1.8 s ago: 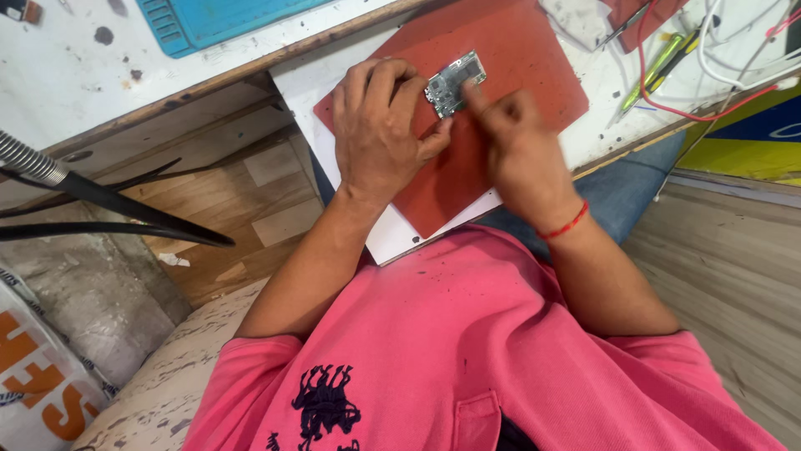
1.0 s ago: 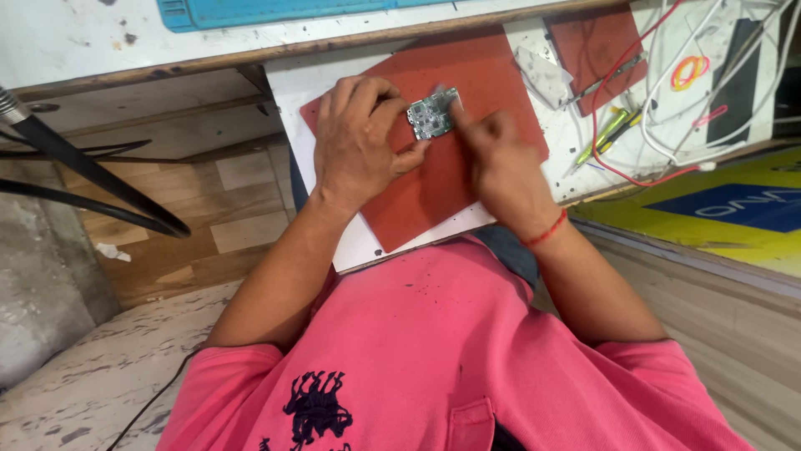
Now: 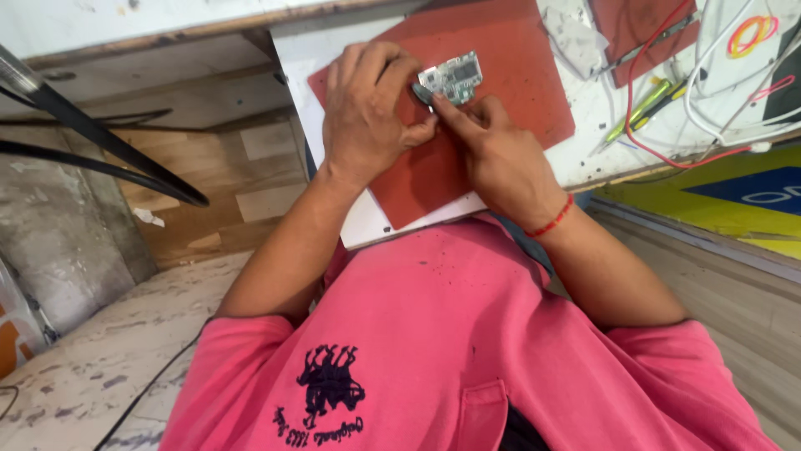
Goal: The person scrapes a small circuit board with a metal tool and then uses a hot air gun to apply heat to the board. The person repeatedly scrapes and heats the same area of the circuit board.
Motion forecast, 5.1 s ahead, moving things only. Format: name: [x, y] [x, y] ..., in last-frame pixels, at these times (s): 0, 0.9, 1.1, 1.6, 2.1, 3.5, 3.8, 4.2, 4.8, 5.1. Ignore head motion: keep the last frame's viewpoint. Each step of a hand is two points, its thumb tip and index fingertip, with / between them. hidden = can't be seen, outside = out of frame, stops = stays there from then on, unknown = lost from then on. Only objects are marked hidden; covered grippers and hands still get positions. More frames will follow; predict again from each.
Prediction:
small green circuit board: [452, 79] [451, 84] [444, 83] [452, 81] [446, 82] [446, 88] [444, 93] [451, 86] [447, 95] [453, 89]
small grey brush-like scraping tool: [428, 96] [430, 98] [438, 88] [432, 103] [449, 76] [441, 96] [462, 75] [456, 86] [451, 91] [435, 103]
right hand: [472, 134]/[440, 94] [473, 137]/[439, 95] [487, 140]/[452, 98] [480, 148]/[446, 105] [488, 138]/[460, 82] [475, 133]/[454, 91] [493, 122]/[469, 66] [494, 129]/[470, 75] [488, 133]/[462, 82] [483, 127]/[453, 81]

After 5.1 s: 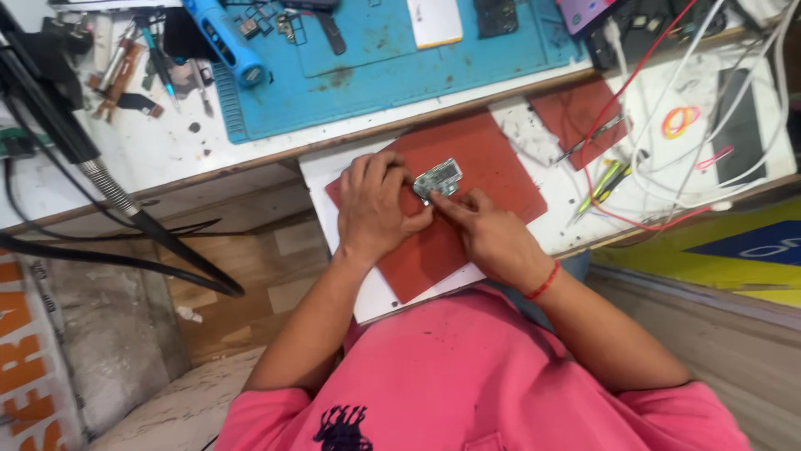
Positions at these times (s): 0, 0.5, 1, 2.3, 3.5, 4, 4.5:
small grey brush-like scraping tool: [425, 192] [424, 191] [422, 195] [440, 176] [444, 168] [444, 158] [440, 161]

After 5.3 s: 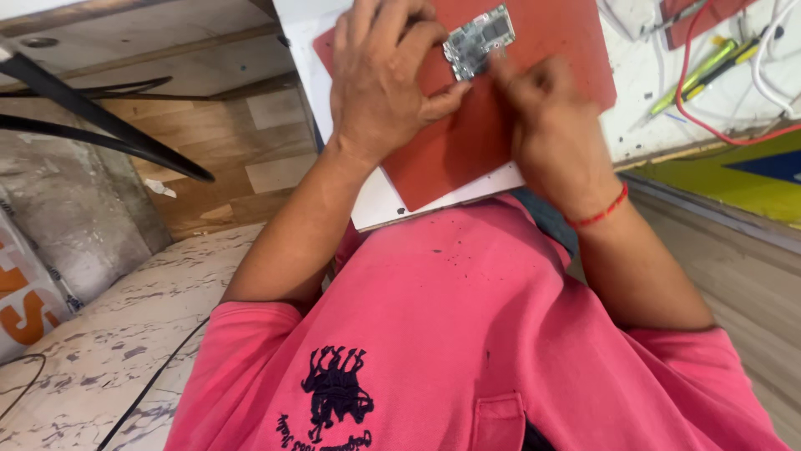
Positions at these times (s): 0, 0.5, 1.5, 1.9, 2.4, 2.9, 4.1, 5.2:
small green circuit board: [478, 43] [484, 32] [480, 39] [472, 38] [475, 41] [476, 46] [471, 61] [471, 61]
small grey brush-like scraping tool: [482, 54] [472, 42] [471, 53] [496, 5] [501, 11] [497, 25] [471, 42] [499, 38]
left hand: [451, 89]/[434, 40] [455, 85]/[440, 37] [455, 89]/[437, 43] [456, 89]/[435, 43] [455, 90]/[435, 44] [453, 93]/[434, 43] [402, 93]/[366, 61] [451, 83]/[416, 45]
right hand: [527, 110]/[493, 63] [517, 104]/[488, 50] [519, 102]/[491, 45] [518, 89]/[497, 37] [523, 94]/[502, 41] [520, 92]/[499, 40] [502, 99]/[480, 55] [515, 102]/[483, 54]

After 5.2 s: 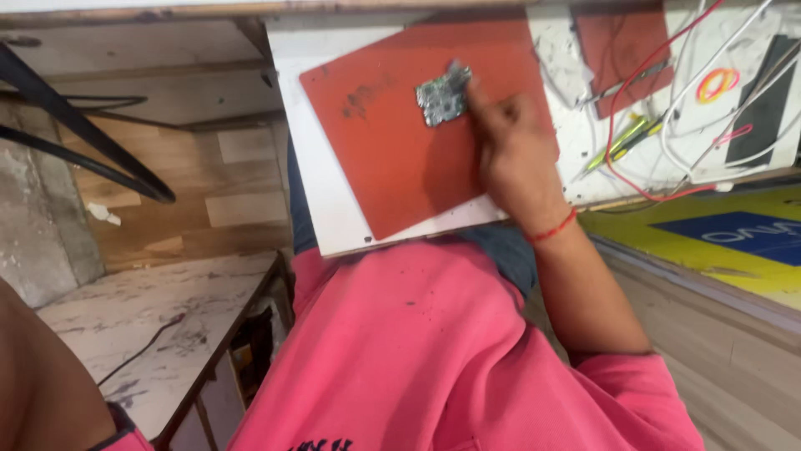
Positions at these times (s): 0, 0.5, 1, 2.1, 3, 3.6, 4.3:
small green circuit board: [443, 98] [443, 98] [443, 98] [440, 84] [448, 86] [440, 80] [444, 90]
small grey brush-like scraping tool: [462, 75] [450, 63] [443, 75] [465, 54] [439, 89] [455, 69] [437, 69]
left hand: [420, 108]/[389, 72] [423, 107]/[385, 63] [382, 140]/[321, 55] [431, 126]/[410, 73] [425, 120]/[412, 65] [429, 126]/[410, 74] [426, 133]/[413, 76]
right hand: [475, 132]/[448, 88] [464, 112]/[449, 72] [464, 119]/[451, 82] [482, 124]/[462, 77] [481, 123]/[457, 80] [486, 140]/[459, 94] [472, 144]/[449, 94]

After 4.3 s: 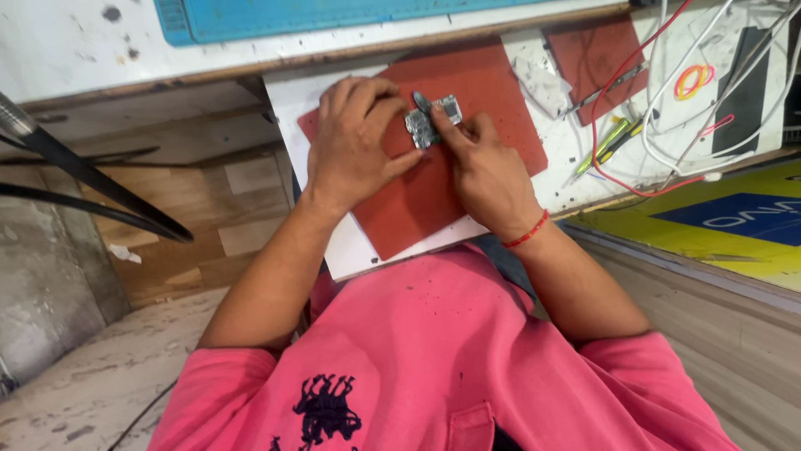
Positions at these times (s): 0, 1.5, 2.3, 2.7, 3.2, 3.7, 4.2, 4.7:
small grey brush-like scraping tool: [424, 104] [445, 92] [447, 91] [445, 100] [457, 96] [440, 87] [432, 133] [438, 130]
left hand: [420, 160]/[403, 112] [421, 155]/[407, 114] [420, 150]/[399, 111] [422, 154]/[396, 118] [420, 151]/[395, 115] [419, 150]/[399, 112] stops
right hand: [463, 166]/[437, 124] [477, 153]/[450, 110] [472, 155]/[442, 117] [466, 148]/[449, 113] [481, 158]/[457, 118] [472, 150]/[451, 110] [470, 160]/[440, 119] [481, 170]/[451, 127]

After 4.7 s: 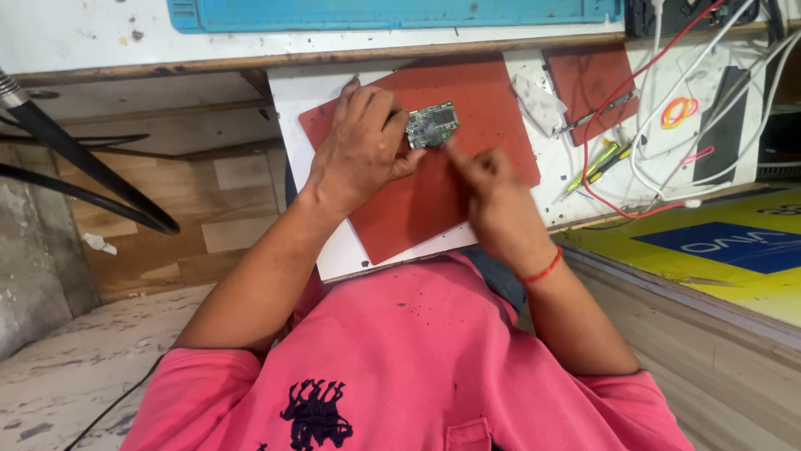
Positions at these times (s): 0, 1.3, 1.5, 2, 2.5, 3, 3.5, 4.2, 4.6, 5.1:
small green circuit board: [432, 125] [430, 127] [430, 133] [430, 134] [432, 135] [435, 139] [433, 132] [437, 139] stops
small grey brush-like scraping tool: [439, 138] [458, 129] [452, 143] [439, 133] [445, 120] [446, 125] [451, 114] [452, 122] [431, 143] [454, 139]

